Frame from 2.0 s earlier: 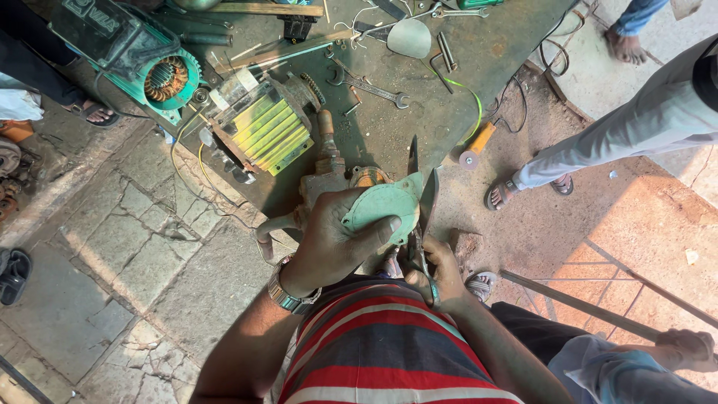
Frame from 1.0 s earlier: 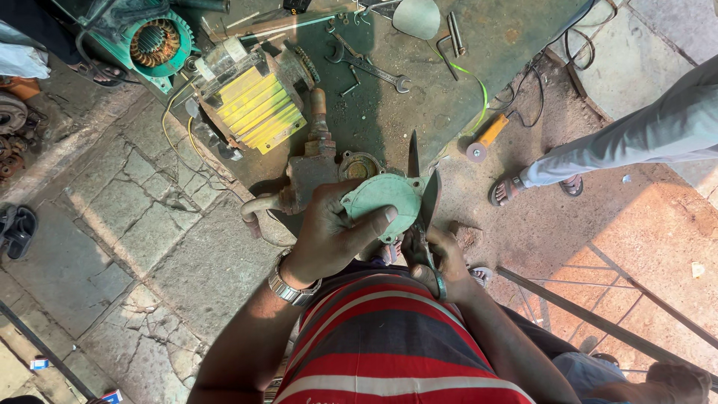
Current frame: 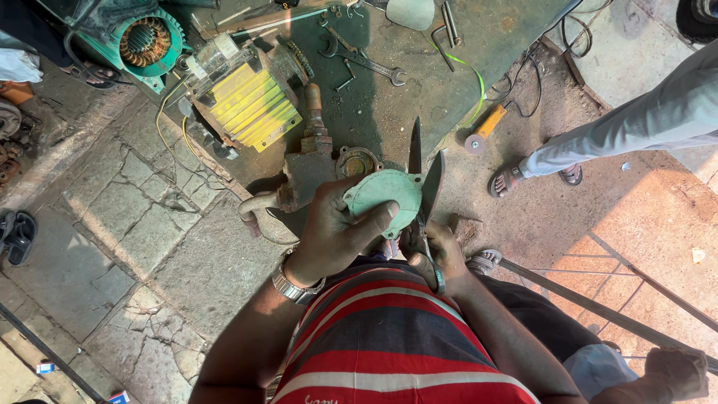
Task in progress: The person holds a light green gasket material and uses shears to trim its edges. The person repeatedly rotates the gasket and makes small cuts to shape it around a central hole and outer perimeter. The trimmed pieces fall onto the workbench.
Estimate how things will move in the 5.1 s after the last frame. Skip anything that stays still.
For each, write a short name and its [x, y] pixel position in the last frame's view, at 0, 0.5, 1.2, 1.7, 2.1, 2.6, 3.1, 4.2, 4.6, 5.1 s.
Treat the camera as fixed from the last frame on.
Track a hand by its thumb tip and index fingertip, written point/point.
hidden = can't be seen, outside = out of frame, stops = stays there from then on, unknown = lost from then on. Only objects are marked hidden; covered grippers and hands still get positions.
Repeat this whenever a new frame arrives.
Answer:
light green gasket: [385, 200] [383, 201] [391, 209] [389, 206] [388, 203] [397, 203] [402, 203] [396, 203] [404, 225] [403, 221]
large metal shears: [420, 213] [419, 214] [425, 211] [425, 214] [424, 212] [428, 206] [436, 206] [428, 216] stops
left hand: [393, 207]/[399, 192] [391, 209]/[400, 194] [397, 220]/[405, 207] [395, 215]/[403, 208] [396, 213]/[403, 208] [402, 213]/[412, 211] [408, 212]/[419, 208] [396, 205]/[395, 176] [407, 191]/[416, 184] [405, 193]/[410, 190]
right hand: [412, 261]/[406, 244] [408, 260]/[405, 245] [412, 262]/[401, 232] [418, 267]/[407, 225] [413, 259]/[408, 232] [417, 263]/[402, 220] [415, 254]/[407, 228] [420, 266]/[416, 239] [425, 272]/[408, 235] [419, 266]/[407, 234]

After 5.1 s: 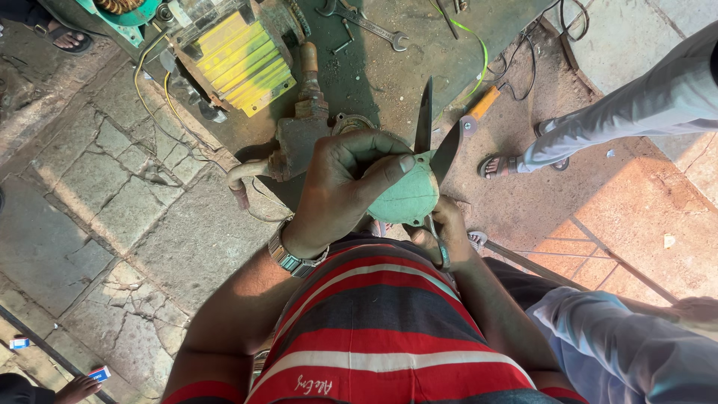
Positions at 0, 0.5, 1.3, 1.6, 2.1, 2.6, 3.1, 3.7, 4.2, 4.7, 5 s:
light green gasket: [403, 191] [399, 185] [400, 179] [404, 178] [399, 179] [397, 176] [393, 183] [399, 164] [391, 161] stops
left hand: [406, 161]/[411, 159] [408, 160]/[410, 154] [415, 152]/[417, 144] [421, 152]/[422, 148] [419, 155]/[418, 151] [425, 155]/[421, 152] [419, 161]/[415, 158] [413, 179]/[410, 130] [410, 168]/[416, 154] stops
right hand: [413, 240]/[401, 209] [409, 231]/[400, 210] [412, 233]/[405, 203] [414, 226]/[404, 204] [416, 233]/[411, 198] [421, 232]/[420, 204] [420, 233]/[422, 212] [423, 231]/[415, 220] [414, 228]/[410, 217] [416, 235]/[413, 211] [415, 230]/[416, 215]

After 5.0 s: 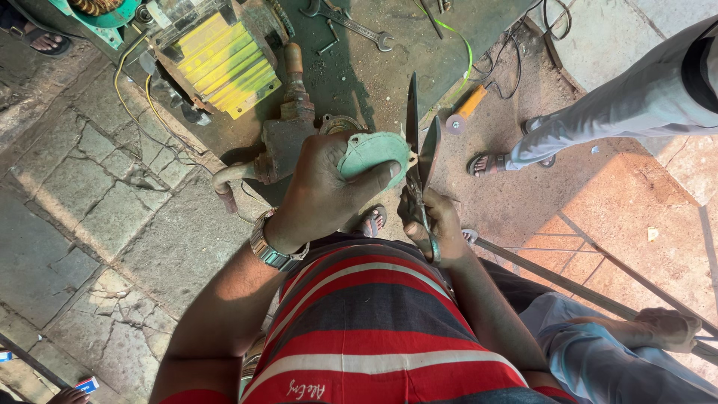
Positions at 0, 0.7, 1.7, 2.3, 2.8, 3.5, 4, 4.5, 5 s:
light green gasket: [376, 158] [375, 161] [361, 152] [330, 158] [329, 170] [373, 159] [353, 121] [347, 107] [362, 107]
large metal shears: [415, 180] [417, 182] [420, 173] [410, 135] [392, 130] [446, 116] [425, 128] [403, 158] [398, 156]
left hand: [394, 168]/[399, 154] [391, 173]/[400, 158] [363, 158]/[373, 135] [322, 159]/[326, 147] [327, 183]/[326, 172] [366, 174]/[362, 155] [343, 146]/[354, 137] [347, 133]/[345, 126] [359, 137]/[352, 121]
right hand: [405, 230]/[405, 215] [408, 232]/[412, 225] [409, 218]/[408, 214] [380, 189]/[389, 184] [338, 185]/[358, 176] [375, 170]/[395, 159] [407, 180]/[406, 172] [398, 208]/[400, 190] [391, 193]/[404, 182]

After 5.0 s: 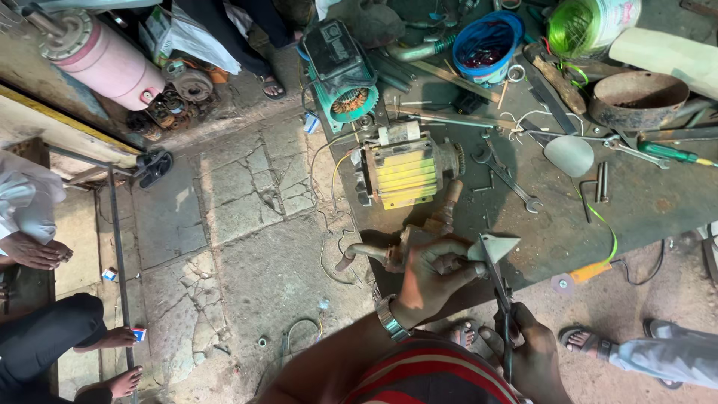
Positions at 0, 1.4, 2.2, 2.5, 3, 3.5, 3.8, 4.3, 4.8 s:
light green gasket: [492, 248] [480, 254] [481, 288] [471, 346] [472, 351] [485, 308] [486, 288] [481, 283] [479, 272]
large metal shears: [501, 297] [486, 302] [499, 311] [518, 329] [552, 343] [512, 324] [494, 313] [486, 314] [484, 311]
left hand: [479, 270]/[478, 255] [463, 261]/[462, 251] [468, 294]/[467, 276] [466, 349]/[463, 324] [459, 352]/[459, 332] [469, 307]/[463, 291] [477, 306]/[463, 280] [459, 296]/[461, 274] [460, 283]/[461, 259]
right hand: [481, 328]/[498, 324] [466, 332]/[492, 330] [469, 332]/[498, 316] [496, 326]/[535, 310] [515, 329]/[573, 315] [483, 335]/[527, 308] [466, 345]/[502, 314] [459, 349]/[489, 330] [462, 345]/[487, 316]

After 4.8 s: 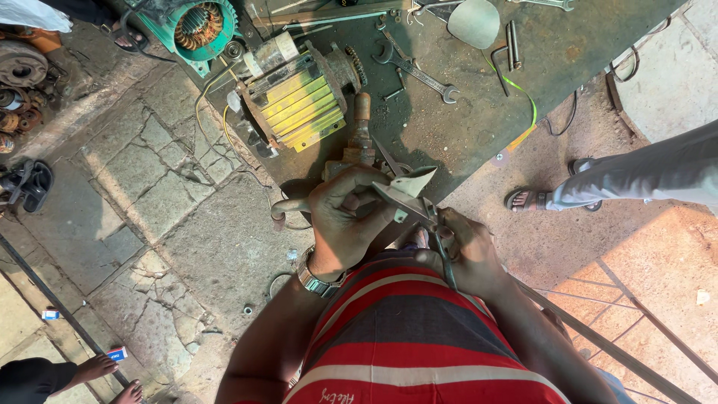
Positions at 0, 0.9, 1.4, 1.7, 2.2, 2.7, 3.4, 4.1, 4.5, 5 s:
light green gasket: [411, 187] [388, 184] [390, 183] [393, 185] [394, 182] [406, 187] [398, 191] [401, 194] [402, 191] [407, 193]
left hand: [396, 205]/[389, 181] [382, 191]/[345, 135] [391, 196]/[360, 160] [392, 198]/[358, 156] [385, 194]/[387, 184] [399, 193]/[397, 186] [386, 198]/[384, 188] [386, 198]/[389, 196] [386, 194]/[392, 195] [393, 196]/[398, 194]
right hand: [417, 259]/[434, 222] [439, 269]/[439, 249] [439, 271]/[433, 250] [446, 259]/[440, 260] [435, 261]/[438, 259] [434, 248]/[435, 239] [432, 261]/[430, 251] [425, 258]/[425, 252] [421, 256]/[423, 249] [427, 261]/[422, 239]

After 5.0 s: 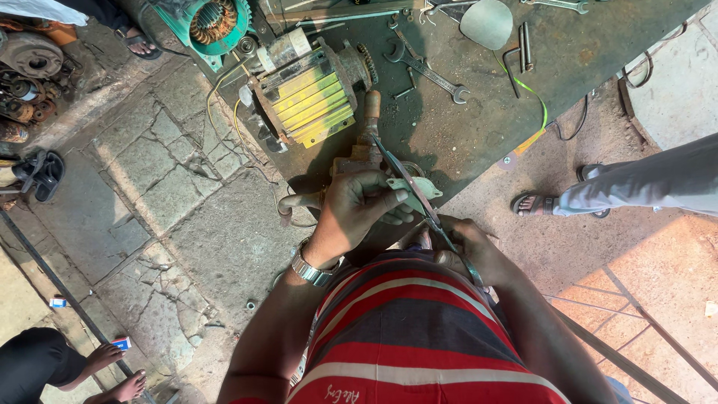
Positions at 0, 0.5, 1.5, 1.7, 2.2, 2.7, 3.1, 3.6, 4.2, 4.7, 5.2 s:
light green gasket: [414, 192] [387, 152] [450, 180] [455, 184] [501, 178] [478, 193] [458, 200] [433, 200] [431, 200] [439, 198] [444, 203]
large metal shears: [431, 214] [434, 209] [533, 146] [546, 151] [606, 152] [552, 148] [531, 148] [506, 157] [527, 157] [542, 158] [546, 169]
small pale green gasket offcut: hidden hidden [452, 195] [458, 201] [451, 201] [483, 76] stops
left hand: [400, 195]/[405, 193] [370, 161]/[378, 156] [438, 200]/[435, 180] [448, 201]/[450, 175] [450, 199]/[458, 172] [482, 202]/[498, 175] [450, 208]/[456, 182] [430, 207]/[435, 176] [421, 203]/[422, 178] [422, 203]/[425, 188] [428, 222]/[427, 206]
right hand: [432, 261]/[427, 240] [448, 267]/[442, 248] [468, 199]/[479, 185] [475, 195]/[490, 184] [521, 189]/[540, 181] [497, 199]/[509, 187] [482, 204]/[492, 192] [452, 210]/[465, 201] [457, 209]/[474, 198] [468, 208]/[482, 201] [472, 213]/[487, 207]

